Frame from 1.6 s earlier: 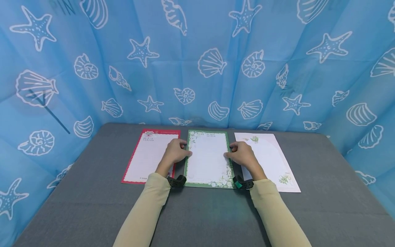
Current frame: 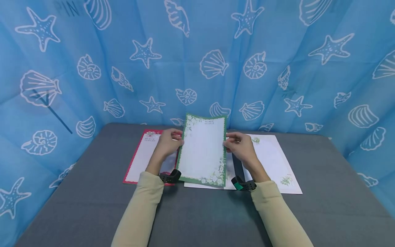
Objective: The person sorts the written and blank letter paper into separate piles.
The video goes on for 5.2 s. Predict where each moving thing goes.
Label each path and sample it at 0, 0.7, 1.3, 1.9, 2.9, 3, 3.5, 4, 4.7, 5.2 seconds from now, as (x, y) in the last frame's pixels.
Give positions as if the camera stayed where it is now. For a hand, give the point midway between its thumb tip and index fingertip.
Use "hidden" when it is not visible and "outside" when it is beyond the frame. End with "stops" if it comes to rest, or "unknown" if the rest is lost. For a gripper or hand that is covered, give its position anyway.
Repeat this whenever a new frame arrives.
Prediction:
green-bordered letter paper: (202, 150) (181, 146) (164, 147) (158, 153) stops
white letter paper with leaf motifs: (229, 168) (229, 168) (229, 168) (229, 168) (229, 168) (229, 168) (229, 168) (229, 168) (229, 168) (210, 159)
left hand: (187, 137) (164, 134) (148, 137) (141, 142) (147, 144) (151, 139) (171, 135) (183, 137) (194, 143) (194, 147)
right hand: (229, 138) (207, 137) (190, 136) (183, 145) (185, 146) (187, 144) (203, 143) (221, 142) (233, 145) (234, 149)

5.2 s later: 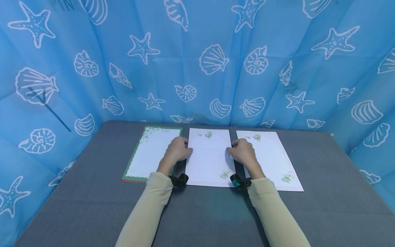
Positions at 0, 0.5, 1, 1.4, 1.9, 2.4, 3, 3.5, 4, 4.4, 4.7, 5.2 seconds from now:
white letter paper with leaf motifs: (210, 156) (210, 156) (210, 155) (212, 150) (217, 146) (230, 143) (250, 148) (259, 157) (264, 159) (267, 159) stops
left hand: (194, 144) (194, 145) (194, 141) (194, 138) (199, 135) (211, 135) (231, 140) (238, 148) (240, 155) (245, 152) (246, 154) (245, 157)
right hand: (235, 147) (234, 147) (234, 143) (236, 139) (243, 135) (256, 133) (275, 138) (283, 146) (284, 153) stops

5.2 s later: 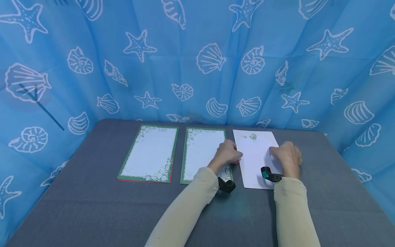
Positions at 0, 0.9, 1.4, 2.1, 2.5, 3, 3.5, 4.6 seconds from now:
green-bordered letter paper: (206, 155) (206, 155) (206, 155) (206, 155) (206, 155) (207, 155) (206, 154) (185, 141)
left hand: (242, 156) (223, 142) (207, 141) (201, 142) (194, 142) (193, 146) (192, 140) (166, 128)
right hand: (282, 152) (257, 139) (233, 140) (222, 145) (227, 147) (228, 152) (230, 142) (213, 133)

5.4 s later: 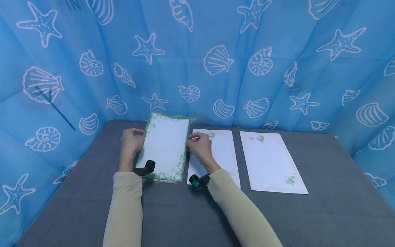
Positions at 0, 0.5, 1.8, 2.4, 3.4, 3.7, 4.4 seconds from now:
green-bordered letter paper: (165, 146) (160, 151) stops
left hand: (144, 136) (143, 140) (144, 147) (163, 134) (200, 141) (203, 143) (197, 153)
right hand: (191, 140) (186, 149) (186, 150) (197, 143) (233, 144) (234, 146) (236, 151)

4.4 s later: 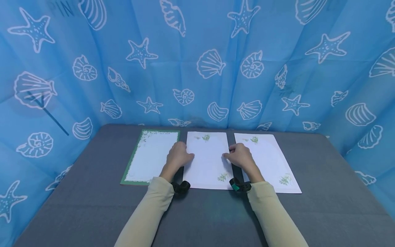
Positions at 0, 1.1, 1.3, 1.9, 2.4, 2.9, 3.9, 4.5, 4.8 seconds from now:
white letter paper with leaf motifs: (208, 159) (211, 154) (215, 151) (239, 151) (254, 157) (262, 160) (265, 161) stops
left hand: (192, 155) (195, 142) (198, 141) (221, 143) (234, 148) (243, 156) (243, 153) (243, 152) (237, 151)
right hand: (231, 153) (236, 144) (241, 142) (265, 143) (278, 146) (286, 149) (285, 156) (284, 152) (274, 145)

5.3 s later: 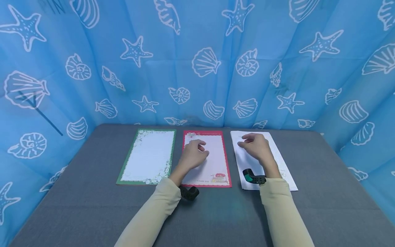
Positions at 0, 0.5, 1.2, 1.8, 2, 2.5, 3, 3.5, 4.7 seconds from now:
red-bordered letter paper: (205, 158) (205, 158) (205, 158) (203, 158) (204, 158) (202, 155) (185, 147) (160, 149) (152, 156)
left hand: (211, 148) (200, 149) (194, 148) (190, 153) (188, 150) (187, 144) (169, 136) (141, 138) (136, 152)
right hand: (245, 141) (223, 147) (223, 150) (225, 152) (227, 151) (225, 145) (211, 137) (186, 141) (176, 156)

